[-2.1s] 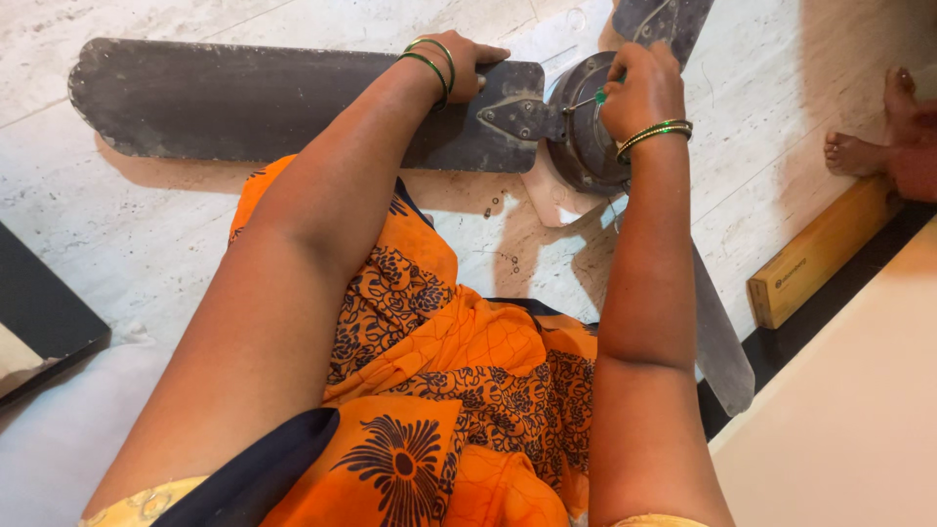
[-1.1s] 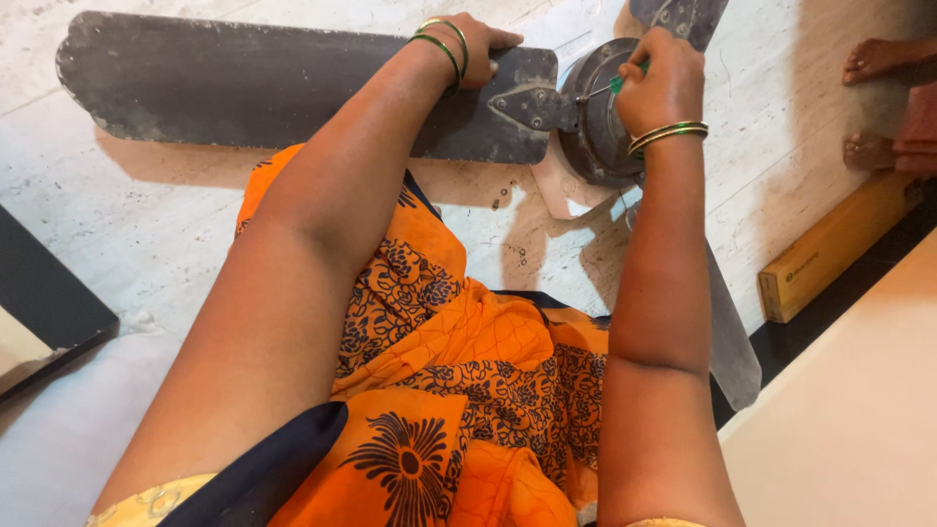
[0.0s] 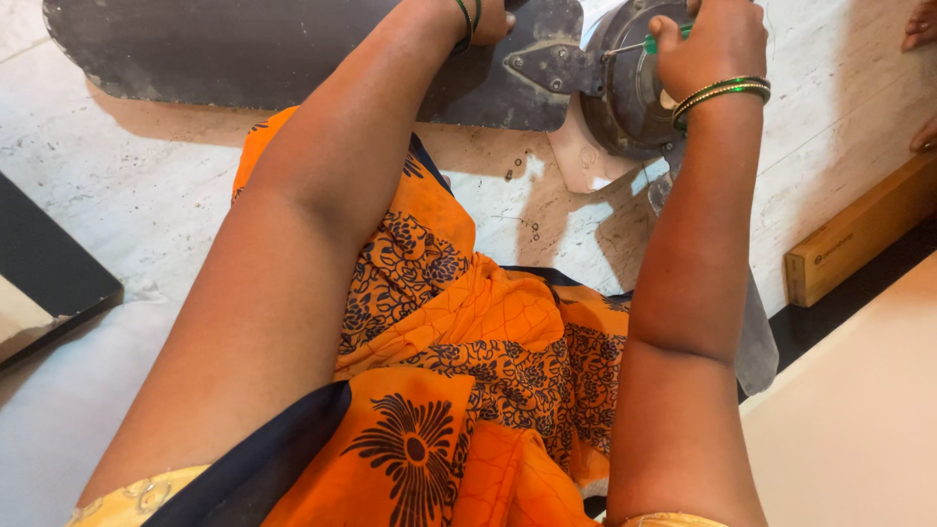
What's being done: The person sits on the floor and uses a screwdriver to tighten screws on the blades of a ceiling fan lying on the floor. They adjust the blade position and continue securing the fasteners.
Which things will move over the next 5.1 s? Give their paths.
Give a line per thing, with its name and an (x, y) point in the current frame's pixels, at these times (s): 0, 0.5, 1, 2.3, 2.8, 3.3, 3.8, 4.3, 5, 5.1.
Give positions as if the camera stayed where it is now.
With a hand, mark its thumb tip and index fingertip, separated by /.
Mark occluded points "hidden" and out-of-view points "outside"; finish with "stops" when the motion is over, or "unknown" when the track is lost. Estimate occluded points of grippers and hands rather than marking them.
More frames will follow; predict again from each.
green-handled screwdriver: (651, 44) (650, 39) (636, 37) (649, 40) (642, 38) (632, 50) (641, 49) (640, 50) (650, 50) (639, 56)
left hand: (509, 19)/(491, 17) (510, 17)/outside (504, 15)/outside (503, 19)/outside (503, 18)/outside (502, 18)/outside (502, 18)/outside (501, 18)/outside (502, 20)/outside (501, 26)/outside
right hand: (665, 29)/(696, 23) (663, 36)/(675, 22) (652, 38)/(653, 23) (660, 27)/(670, 22) (650, 18)/(668, 19) (641, 39)/(662, 33) (630, 57)/(655, 41) (652, 40)/(670, 26) (645, 39)/(670, 12) (655, 45)/(677, 29)

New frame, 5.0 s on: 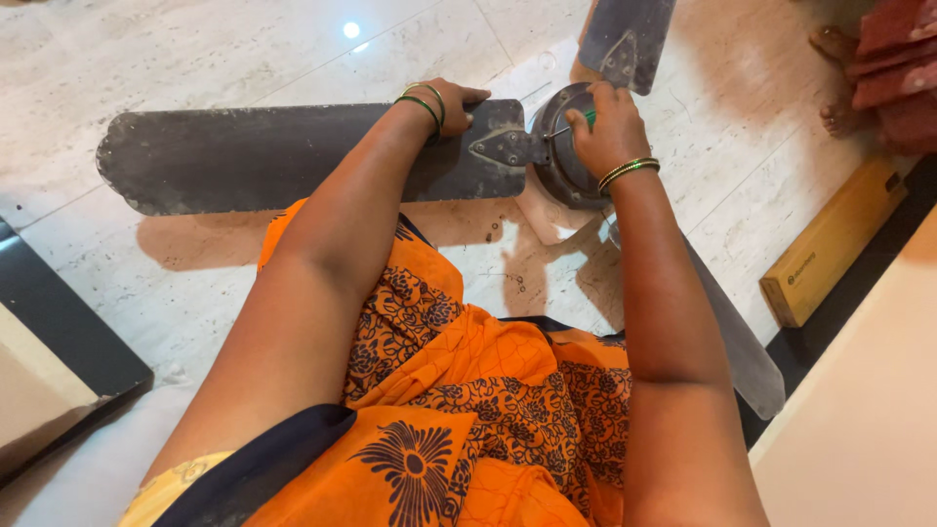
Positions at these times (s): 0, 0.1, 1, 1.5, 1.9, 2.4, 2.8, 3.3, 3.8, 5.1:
green-handled screwdriver: (583, 123) (578, 128) (576, 129) (578, 127) (575, 130) (573, 127) (569, 128) (576, 130) (570, 128) (594, 162)
right hand: (577, 116)/(590, 94) (588, 119)/(601, 105) (593, 132)/(585, 117) (586, 125)/(597, 116) (581, 129)/(586, 118) (580, 125)/(583, 115) (576, 127)/(578, 116) (583, 123)/(592, 114) (581, 127)/(580, 118) (601, 164)/(606, 157)

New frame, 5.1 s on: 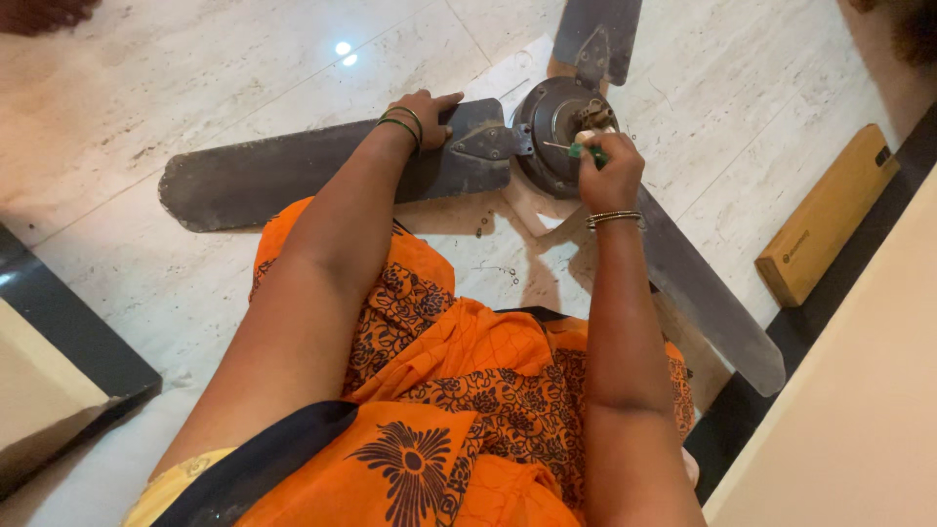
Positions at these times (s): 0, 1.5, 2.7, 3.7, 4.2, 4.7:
dark brown three-blade ceiling fan: (565, 135) (586, 149) (574, 144) (604, 148) (580, 170) (589, 141)
green-handled screwdriver: (577, 149) (782, 330) (731, 303) hidden hidden (512, 227)
left hand: (448, 132)/(461, 93) (506, 181)/(480, 159) (403, 176)/(386, 191) (436, 161)/(420, 154) (424, 190)/(406, 182) (426, 159)/(418, 155)
right hand: (584, 151)/(589, 143) (788, 335)/(807, 334) (734, 307)/(724, 289) (702, 287)/(691, 287) (540, 225)/(547, 226) (518, 160)/(511, 172)

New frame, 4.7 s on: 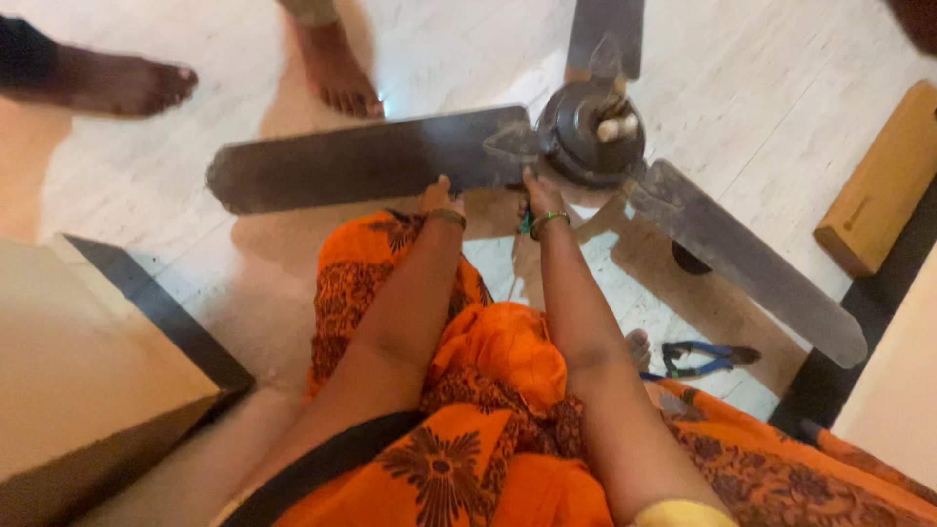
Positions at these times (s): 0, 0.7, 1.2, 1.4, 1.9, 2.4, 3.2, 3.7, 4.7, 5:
dark brown three-blade ceiling fan: (590, 133) (602, 142) (609, 145) (602, 138) (603, 137) (602, 150) stops
left hand: (436, 173)/(430, 171) (386, 172)/(384, 197) (392, 160)/(392, 154) (406, 173)/(409, 175) (410, 172)/(403, 172) (408, 183)/(397, 179) (403, 179)/(397, 176) (400, 185)/(394, 184) (410, 196)/(405, 195) (410, 195)/(404, 194)
right hand: (521, 163)/(518, 174) (526, 172)/(532, 174) (531, 177)/(535, 173) (526, 173)/(530, 179) (548, 175)/(548, 187) (563, 148)/(567, 141) (565, 143)/(556, 143) (561, 148)/(558, 142) stops

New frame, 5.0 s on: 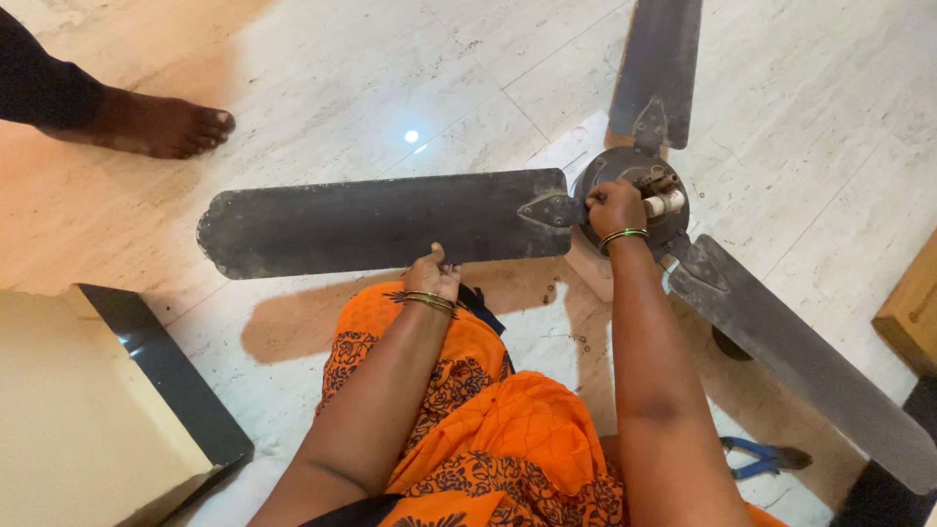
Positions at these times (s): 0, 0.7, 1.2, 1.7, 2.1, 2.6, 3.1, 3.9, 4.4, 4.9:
green-handled screwdriver: hidden hidden (633, 206) (625, 179) (621, 181) (618, 175) (615, 177) (604, 185) stops
right hand: (590, 200)/(591, 197) (593, 197)/(590, 197) (645, 197)/(649, 169) (631, 163)/(661, 154) (625, 163)/(655, 154) (622, 155)/(654, 150) (616, 156)/(648, 153) (610, 162)/(638, 148) (599, 160)/(622, 146) (606, 168)/(613, 157)

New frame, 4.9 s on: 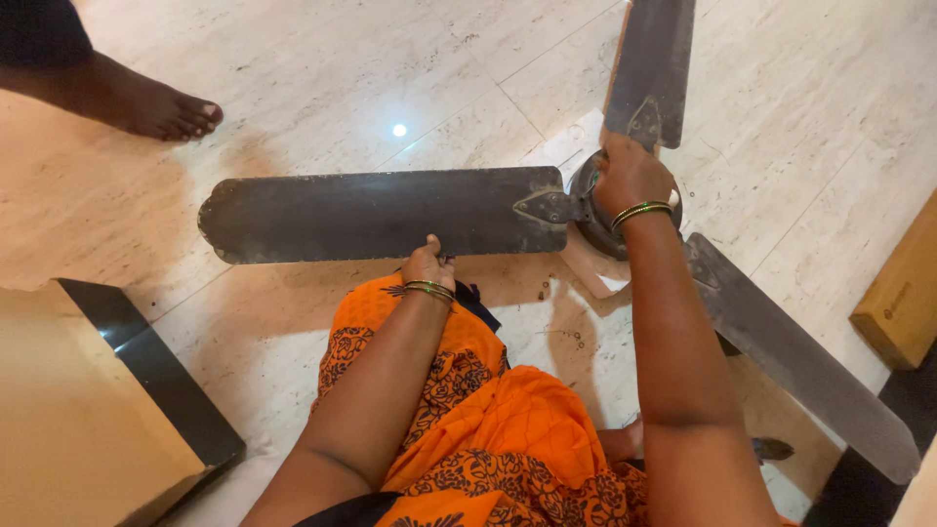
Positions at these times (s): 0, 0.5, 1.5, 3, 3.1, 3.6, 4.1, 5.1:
green-handled screwdriver: (601, 180) (602, 180) (599, 175) (619, 170) (615, 175) (607, 182) (616, 176) (606, 183)
right hand: (603, 163)/(610, 153) (612, 171)/(612, 163) (616, 181)/(605, 151) (629, 164)/(633, 155) (628, 173)/(629, 163) (620, 181)/(618, 170) (628, 178)/(626, 168) (629, 187)/(612, 179)

